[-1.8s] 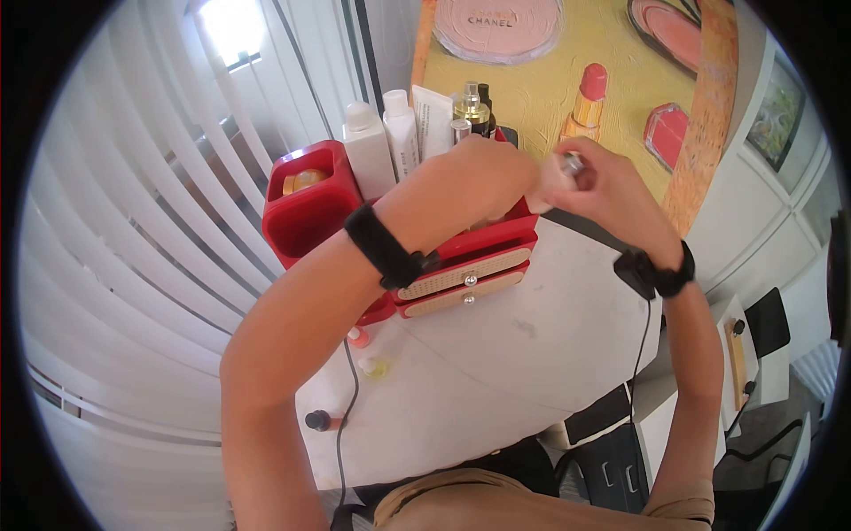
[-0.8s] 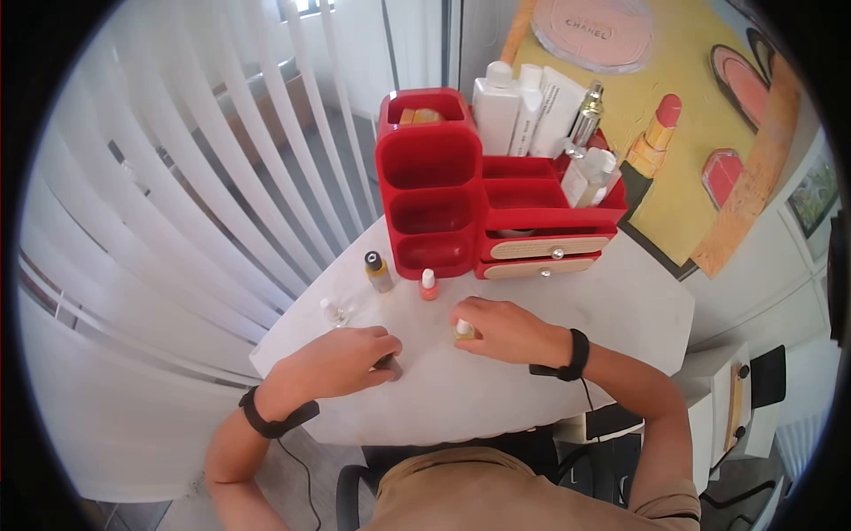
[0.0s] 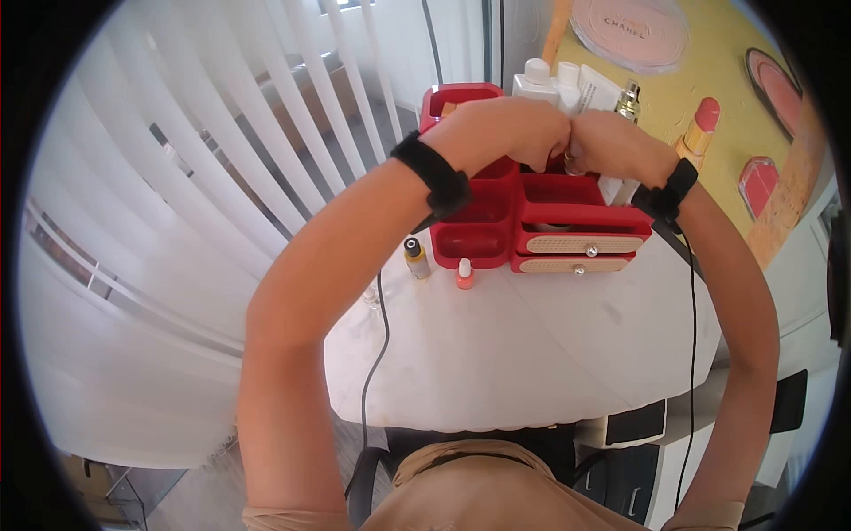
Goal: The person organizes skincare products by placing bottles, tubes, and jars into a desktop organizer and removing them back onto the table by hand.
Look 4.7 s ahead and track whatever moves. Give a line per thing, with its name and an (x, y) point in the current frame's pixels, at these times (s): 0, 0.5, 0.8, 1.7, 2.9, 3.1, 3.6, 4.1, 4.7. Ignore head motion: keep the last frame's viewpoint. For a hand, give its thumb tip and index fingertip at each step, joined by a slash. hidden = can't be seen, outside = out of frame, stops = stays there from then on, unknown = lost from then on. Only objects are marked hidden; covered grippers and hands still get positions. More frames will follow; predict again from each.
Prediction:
brown bottle with black cap: (556, 159) (533, 144) stops
small coral bottle with white cap: (464, 275) (464, 275) (464, 275) (464, 275) (464, 275) (464, 275) (467, 279) (656, 189) (650, 195)
amber dropper bottle with black cap: (416, 259) (416, 259) (410, 265) (393, 283) (579, 175) (579, 175) (588, 181) stops
small clear bottle with white cap: (371, 300) (371, 300) (371, 299) (371, 296) hidden hidden (539, 184) stops
left hand: (532, 166)/(542, 152) (482, 153)/(486, 118) (373, 295)/(372, 266) (383, 309)/(378, 289) (540, 195)/(541, 180) (540, 189)/(540, 175) (437, 252)/(435, 242) (472, 277)/(471, 263) (603, 471)/(628, 431)
right hand: (577, 167)/(571, 149) (554, 172)/(545, 151) (407, 265)/(397, 253) (410, 295)/(395, 280) (583, 181)/(582, 171) (591, 176)/(593, 161) (475, 284)/(478, 280) (659, 190)/(659, 179) (530, 409)/(529, 410)

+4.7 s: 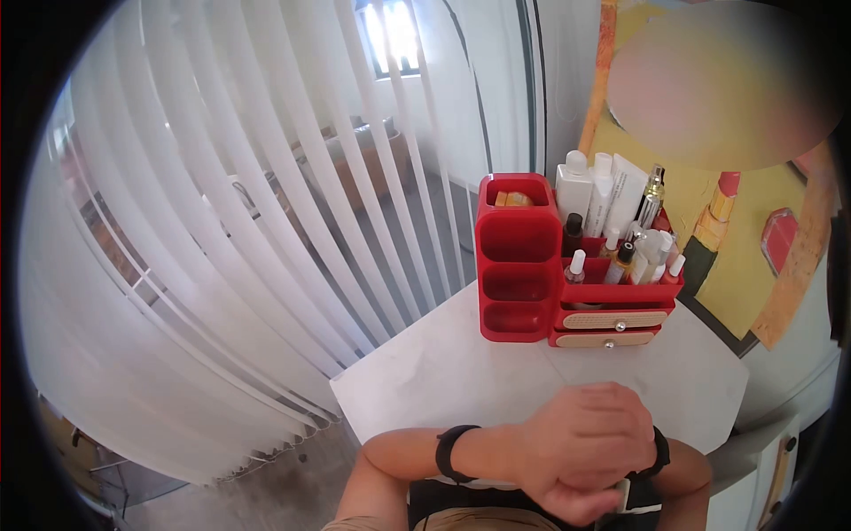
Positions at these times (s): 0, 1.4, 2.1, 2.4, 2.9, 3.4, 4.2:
brown bottle with black cap: (572, 234) (572, 234) (572, 234) (572, 234) (572, 234) (572, 234) (475, 307)
small yellow bottle with white cap: (609, 246) (609, 246) (609, 246) (609, 246) (609, 246) (609, 246) (541, 322)
amber dropper bottle with black cap: (620, 263) (620, 263) (620, 263) (619, 260) (537, 283) (478, 342) (478, 342)
small clear bottle with white cap: (576, 268) (576, 268) (576, 268) (582, 258) (409, 347) (406, 331) (406, 331)
amber jar with wooden lid: (513, 200) (520, 168) (444, 326) stops
left hand: (615, 496)/(637, 462) (527, 160)/(497, 145) (512, 271)/(516, 245) (580, 243)/(583, 240) (409, 337)/(410, 331) (415, 312)/(417, 295) (466, 292)/(465, 282)
right hand: (556, 452)/(555, 455) outside (544, 517)/(545, 500) (614, 259)/(616, 231) (544, 292)/(539, 284) (525, 298)/(525, 280) (547, 322)/(556, 315)

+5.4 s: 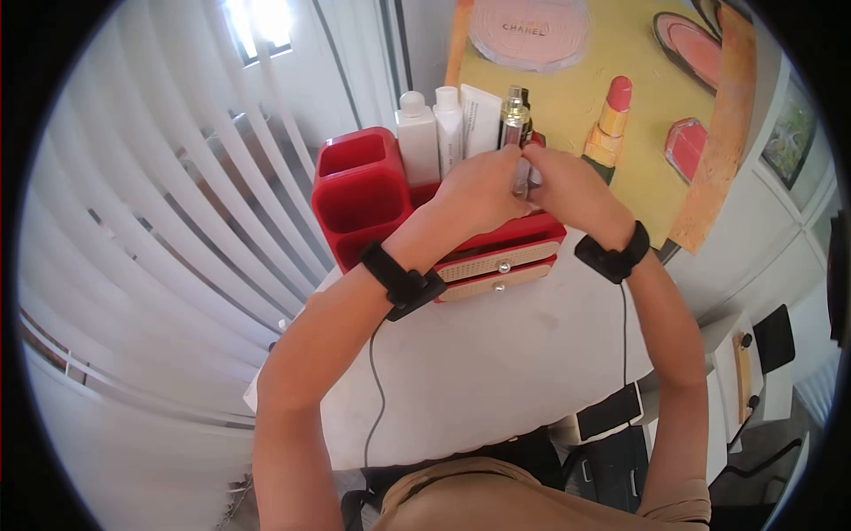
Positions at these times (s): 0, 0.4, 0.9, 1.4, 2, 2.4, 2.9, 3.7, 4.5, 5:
small coral bottle with white cap: (554, 197) (554, 197) (554, 197) (555, 194) (442, 354) (364, 387) (365, 394) stops
clear square glass bottle: (523, 179) (395, 276) (342, 354) (348, 362) stops
small white pump bottle: (535, 177) (480, 293) (391, 316) stops
shiny silver-capped bottle: (512, 134) (512, 134) (512, 134) (511, 137) (333, 368) (283, 377) stops
red-orange cosmetic bottle: (527, 166) (527, 166) (527, 166) (527, 166) (527, 166) (527, 166) (527, 166) (446, 306) (322, 402) (327, 399)
pale pink bottle with silver cap: (547, 178) (547, 178) (547, 178) (547, 178) (547, 178) (547, 178) (547, 178) (487, 329) (378, 369) (382, 368)
left hand: (526, 196)/(513, 158) (374, 305)/(364, 253) (339, 371)/(335, 343) (521, 156)/(506, 122) (328, 381)/(320, 342) (279, 385)/(272, 362) (321, 298)/(311, 263) (434, 334)/(434, 316) (317, 411)/(314, 396) (419, 109)/(415, 92)
right hand: (533, 188)/(530, 162) (470, 309)/(468, 278) (404, 326)/(394, 298) (560, 198)/(561, 189) (448, 356)/(449, 350) (365, 396)/(365, 390) (556, 156)/(556, 140) (482, 322)/(479, 308) (393, 352)/(386, 333) (439, 105)/(444, 92)

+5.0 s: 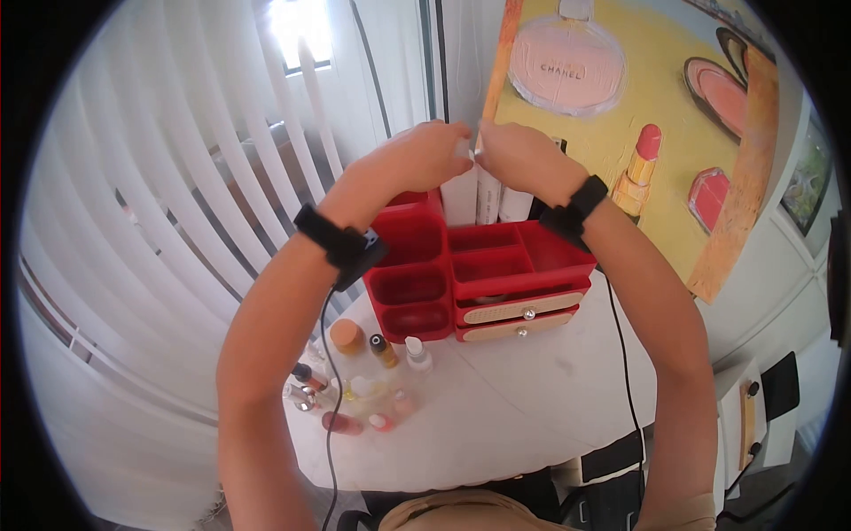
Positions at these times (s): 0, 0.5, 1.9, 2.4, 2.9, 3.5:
white square bottle: (459, 186) hidden (439, 397) stops
slim white bottle: (488, 189) hidden (474, 377) stops
large white tube: (516, 202) (516, 202) (510, 181) (544, 273) (503, 369) (504, 359)
dark bottle with gold pump: (543, 203) (543, 203) (560, 175) (545, 374) (524, 391) (523, 390)
black spray bottle with white label: (570, 169) (570, 169) (570, 169) (570, 169) (570, 169) (554, 183)

